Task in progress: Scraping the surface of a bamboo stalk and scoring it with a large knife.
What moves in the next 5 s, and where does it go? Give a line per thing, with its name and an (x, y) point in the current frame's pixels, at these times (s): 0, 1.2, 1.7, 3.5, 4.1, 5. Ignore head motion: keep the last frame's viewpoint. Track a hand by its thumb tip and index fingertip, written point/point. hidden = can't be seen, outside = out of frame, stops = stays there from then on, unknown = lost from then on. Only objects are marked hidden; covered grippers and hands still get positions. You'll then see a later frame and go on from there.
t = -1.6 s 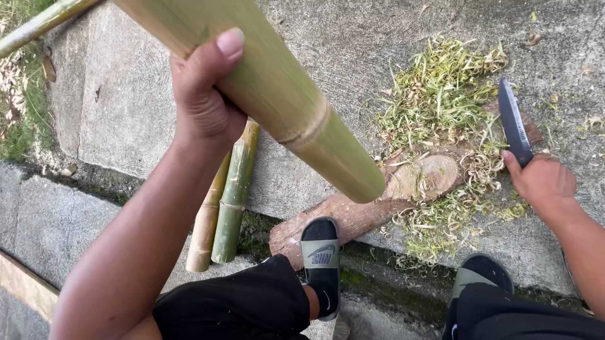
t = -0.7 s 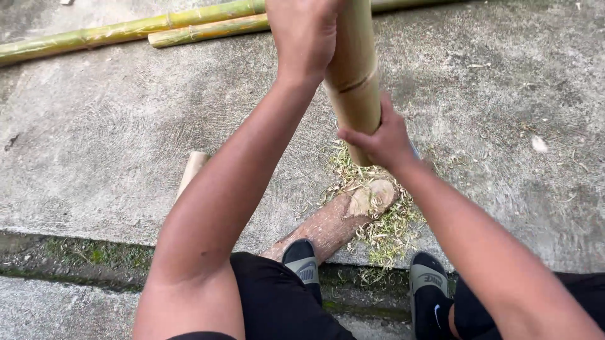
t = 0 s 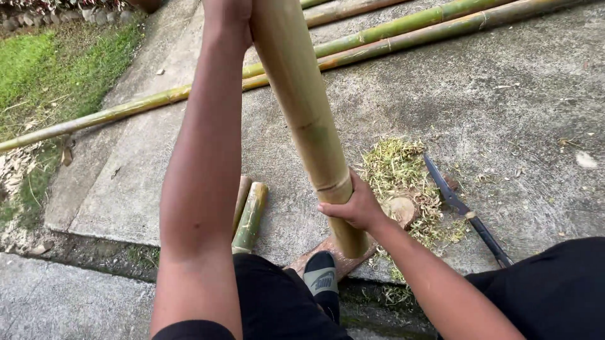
pale scraped bamboo tube: (304, 109) (375, 126) (368, 133) (223, 148) stops
green and orange bamboo tube with stub: (250, 220) (250, 220) (250, 220) hidden (329, 196) (222, 157)
green and tan speckled bamboo tube: (240, 203) (240, 203) (240, 203) (240, 203) (240, 203) (157, 238)
left hand: (312, 29)/(290, 15) (390, 154)/(369, 132) (397, 187)/(371, 163) unknown
right hand: (320, 209)/(330, 175) (368, 201)/(383, 179) (382, 233)/(387, 217) (351, 203)/(368, 189) (387, 157)/(390, 148) (287, 131)/(298, 129)

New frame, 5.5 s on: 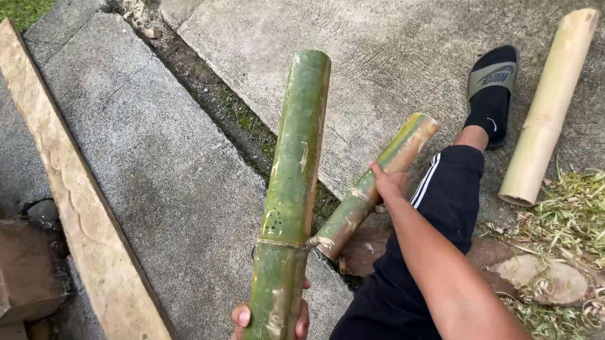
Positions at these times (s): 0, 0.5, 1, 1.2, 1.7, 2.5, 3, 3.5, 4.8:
green and orange bamboo tube with stub: (375, 184) (381, 193) (381, 208) stops
green and tan speckled bamboo tube: (288, 208) (291, 224) (319, 245) (388, 289) outside hidden outside outside outside
left hand: (247, 310)/(307, 279) (235, 303)/(304, 288) (273, 287)/(346, 287) (348, 256)/(421, 291) outside outside outside outside outside
right hand: (370, 166)/(403, 178) (379, 175)/(419, 189) (417, 173)/(407, 170) (467, 154)/(417, 168) outside/(569, 238) outside outside outside outside

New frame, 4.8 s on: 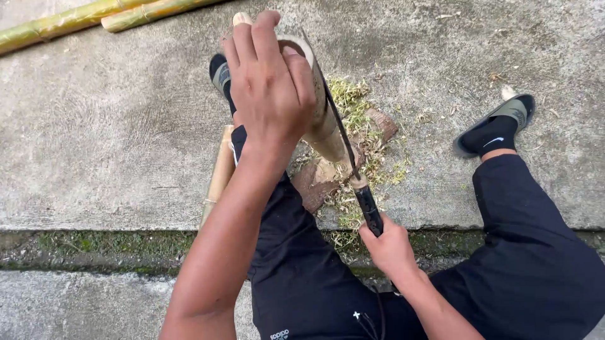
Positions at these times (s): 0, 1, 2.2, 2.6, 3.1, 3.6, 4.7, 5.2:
large black-handled knife: (357, 178) (360, 181) (360, 243) (342, 244) (358, 214) (358, 236) (371, 208) (369, 203)
green and tan speckled bamboo tube: (320, 118) (289, 88) (294, 210) (284, 211) (267, 206) (276, 206) (279, 204) (270, 199)
left hand: (285, 54)/(273, 24) (289, 87)/(266, 58) (326, 263)/(302, 244) (317, 264)/(288, 251) (293, 253)/(258, 244) (309, 256)/(278, 245) (310, 258)/(283, 250) (300, 252)/(268, 246)
right hand: (364, 230)/(370, 234) (379, 240)/(384, 245) (372, 275)/(378, 278) (363, 267)/(368, 264) (391, 239)/(402, 241) (390, 250)/(400, 249) (403, 234)/(413, 236) (403, 231)/(414, 234)

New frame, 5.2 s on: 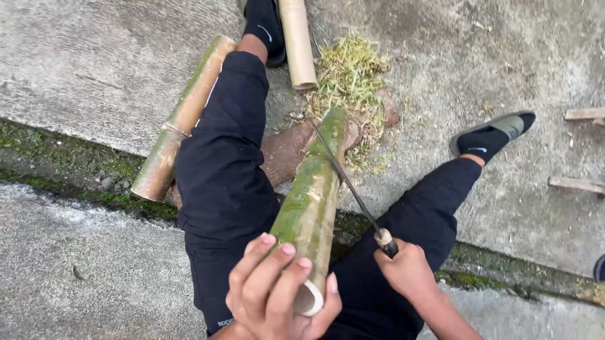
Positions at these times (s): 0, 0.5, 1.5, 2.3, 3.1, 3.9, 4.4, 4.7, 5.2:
large black-handled knife: (372, 222) (367, 227) (363, 237) (349, 247) (364, 209) (373, 213) (368, 224) (367, 229) (330, 249)
left hand: (329, 279)/(305, 269) (335, 276)/(310, 264) (323, 261)/(293, 248) (328, 266)/(297, 252) (333, 270)/(301, 256) (335, 262)/(298, 236) (344, 271)/(305, 242) (350, 280)/(317, 251) (352, 280)/(301, 245)
right hand: (378, 253)/(385, 259) (373, 257)/(379, 260) (374, 265)/(380, 266) (363, 258)/(370, 256) (369, 241)/(377, 245) (381, 241)/(387, 247) (375, 257)/(383, 266) (373, 266)/(381, 275) (349, 273)/(354, 267)

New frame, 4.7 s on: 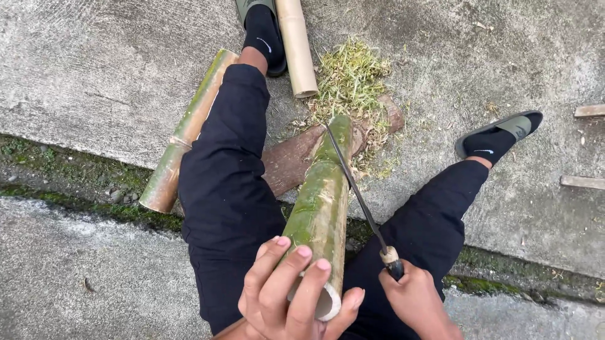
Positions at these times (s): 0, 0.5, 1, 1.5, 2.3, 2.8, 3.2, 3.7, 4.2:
large black-handled knife: (378, 235) (341, 257) (369, 235) (376, 224) (353, 262) (371, 228) (352, 263) (368, 229) (341, 261)
green and tan speckled bamboo tube: (320, 203) (324, 204) (317, 216) (333, 219) (323, 211) (334, 210) (331, 215) (340, 215) (353, 218)
left hand: (357, 291)/(322, 264) (358, 292)/(305, 259) (362, 294)/(291, 280) (366, 301)/(298, 283) (366, 292)/(307, 264) (364, 304)/(297, 262) (367, 303)/(311, 259) (374, 332)/(314, 269) (371, 318)/(313, 260)
right hand: (386, 273)/(395, 282) (360, 280)/(365, 275) (375, 264)/(383, 269) (381, 260)/(389, 267) (357, 295)/(365, 299) (373, 265)/(381, 270) (354, 298)/(362, 309) (365, 264)/(370, 265) (350, 294)/(355, 291)

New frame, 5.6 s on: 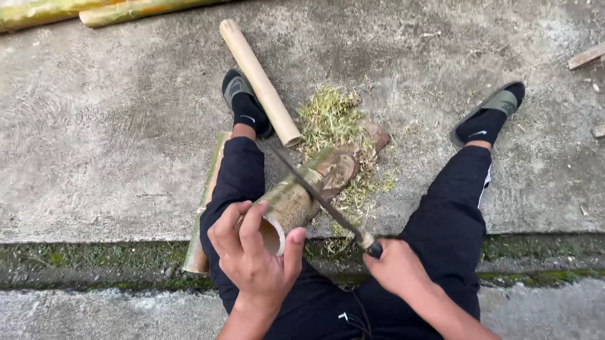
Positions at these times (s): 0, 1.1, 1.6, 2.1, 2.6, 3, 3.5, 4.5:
large black-handled knife: (354, 229) (359, 222) (359, 243) (349, 240) (342, 208) (346, 210) (338, 218) (350, 211)
green and tan speckled bamboo tube: (295, 196) (293, 196) (298, 198) (298, 190) (299, 184) (301, 184) (296, 183) (300, 190)
left hand: (304, 224)/(262, 200) (304, 232)/(251, 205) (303, 228)/(252, 205) (274, 222)/(236, 204) (272, 225)/(239, 211) (283, 231)/(250, 214) (272, 233)/(240, 216) (284, 251)/(250, 241)
right hand: (367, 255)/(375, 255) (378, 251)/(385, 253) (375, 262)/(382, 265) (356, 265)/(373, 276) (353, 227)/(372, 236) (355, 225)/(373, 235) (353, 231)/(374, 240) (361, 230)/(376, 238)

